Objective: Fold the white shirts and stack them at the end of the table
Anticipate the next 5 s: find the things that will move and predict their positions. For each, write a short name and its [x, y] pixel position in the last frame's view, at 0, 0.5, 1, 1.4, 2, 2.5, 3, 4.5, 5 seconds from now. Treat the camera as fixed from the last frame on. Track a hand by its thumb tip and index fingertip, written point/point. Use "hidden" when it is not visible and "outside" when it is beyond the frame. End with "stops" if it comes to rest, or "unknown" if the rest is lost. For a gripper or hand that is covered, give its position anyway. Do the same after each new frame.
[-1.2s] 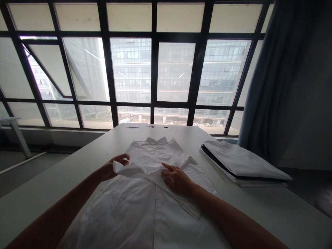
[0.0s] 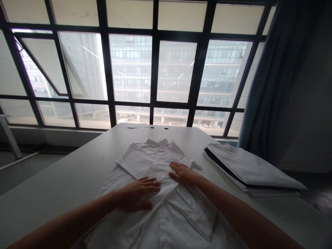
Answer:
white collared shirt: [159, 185] [152, 183] [155, 178] [154, 179] [154, 173] [156, 171] [157, 174] [164, 185] [166, 185]
left hand: [152, 211]/[163, 191] [163, 223]/[175, 197] [166, 203]/[175, 183] [166, 205]/[174, 187] [161, 188]/[168, 179] [160, 191]/[169, 182] [159, 178]/[156, 168] [114, 197]/[105, 198] [128, 177]/[130, 171]
right hand: [170, 174]/[169, 165] [169, 154]/[171, 149] [171, 147]/[174, 144] [172, 148]/[171, 144] [173, 142]/[173, 142] [167, 145]/[168, 141] [174, 144]/[177, 142] [210, 192]/[207, 186] [210, 186]/[210, 184]

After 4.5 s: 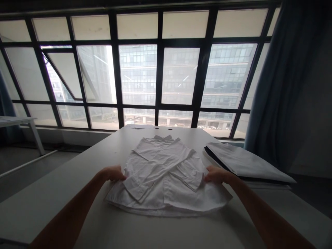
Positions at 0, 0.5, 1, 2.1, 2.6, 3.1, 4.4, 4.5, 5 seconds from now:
white collared shirt: [165, 173] [167, 172] [174, 175] [167, 179] [166, 185] [169, 190] [168, 184] [168, 185] [169, 182]
left hand: [126, 180]/[119, 179] [136, 164]/[138, 160] [167, 182]/[167, 180] [162, 204]/[165, 180] [158, 200]/[163, 184] [160, 192]/[161, 182] [161, 158]/[158, 148] [161, 155]/[157, 148] [167, 189]/[166, 175]

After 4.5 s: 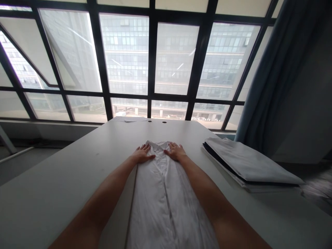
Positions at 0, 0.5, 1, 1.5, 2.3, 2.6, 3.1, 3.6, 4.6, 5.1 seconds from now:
white collared shirt: [163, 190] [166, 194] [165, 190] [163, 173] [167, 196] [166, 195] [167, 195] [169, 187] [166, 178] [166, 176]
left hand: [155, 156]/[150, 147] [164, 211]/[162, 186] [162, 205]/[165, 181] [158, 168]/[158, 157] [164, 227]/[172, 196] [135, 185]/[143, 179] [134, 222]/[150, 191] [141, 191]/[140, 196] [142, 176]/[141, 167] [142, 181]/[147, 160]
right hand: [164, 150]/[168, 144] [169, 186]/[170, 172] [166, 186]/[166, 171] [161, 158]/[162, 152] [173, 197]/[169, 182] [192, 178]/[185, 171] [195, 202]/[185, 181] [197, 184]/[194, 187] [189, 180]/[191, 177] [189, 181]/[190, 177]

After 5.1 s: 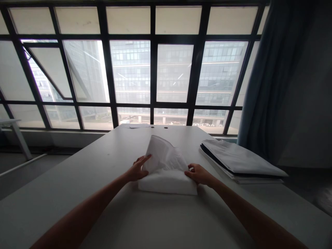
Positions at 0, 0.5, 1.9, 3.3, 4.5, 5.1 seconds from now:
left hand: [146, 173]/[150, 157] [155, 184]/[159, 173] [159, 183]/[166, 179] [155, 178]/[155, 170] [150, 176]/[148, 172] [146, 177]/[146, 174]
right hand: [184, 172]/[186, 170] [184, 178]/[189, 171] [177, 173]/[176, 172] [177, 179]/[180, 169] [183, 169]/[184, 164] [183, 170]/[183, 167]

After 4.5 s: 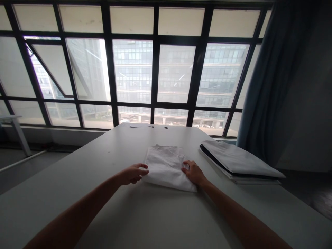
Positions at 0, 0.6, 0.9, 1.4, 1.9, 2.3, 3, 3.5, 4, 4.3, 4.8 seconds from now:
white collared shirt: [166, 167] [165, 168] [168, 171] [165, 186] [166, 181] [166, 177] [164, 177] [162, 164] [162, 166] [164, 180] [164, 184]
left hand: [150, 173]/[148, 169] [147, 175]/[146, 172] [157, 183]/[159, 172] [162, 180]/[162, 168] [159, 164]/[157, 157] [156, 159]/[155, 153] [164, 184]/[164, 172] [159, 168]/[157, 161] [152, 168]/[151, 161] [149, 164]/[149, 162] [157, 173]/[155, 167]
right hand: [183, 168]/[183, 163] [182, 169]/[182, 166] [185, 174]/[184, 172] [166, 181]/[166, 170] [169, 167]/[170, 160] [169, 159]/[172, 154] [167, 178]/[169, 169] [163, 171]/[164, 163] [172, 172]/[176, 164] [157, 191]/[158, 186] [186, 166]/[188, 160]

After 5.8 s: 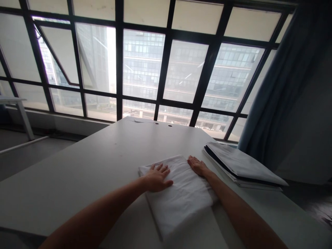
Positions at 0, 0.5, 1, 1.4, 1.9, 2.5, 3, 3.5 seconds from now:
white collared shirt: [175, 190] [163, 166] [180, 174] [179, 173] [213, 140] [249, 159] stops
left hand: [174, 181]/[171, 170] [152, 157]/[146, 155] [170, 174]/[165, 181] [157, 161]/[153, 155] [156, 163]/[152, 157] [155, 163]/[152, 157] [164, 159]/[161, 153] [164, 161]/[160, 154]
right hand: [189, 159]/[189, 157] [192, 159]/[197, 170] [192, 165]/[198, 169] [193, 163]/[196, 164] [221, 123]/[223, 122] [208, 156]/[212, 152] [169, 159]/[172, 154] [169, 160]/[172, 155]

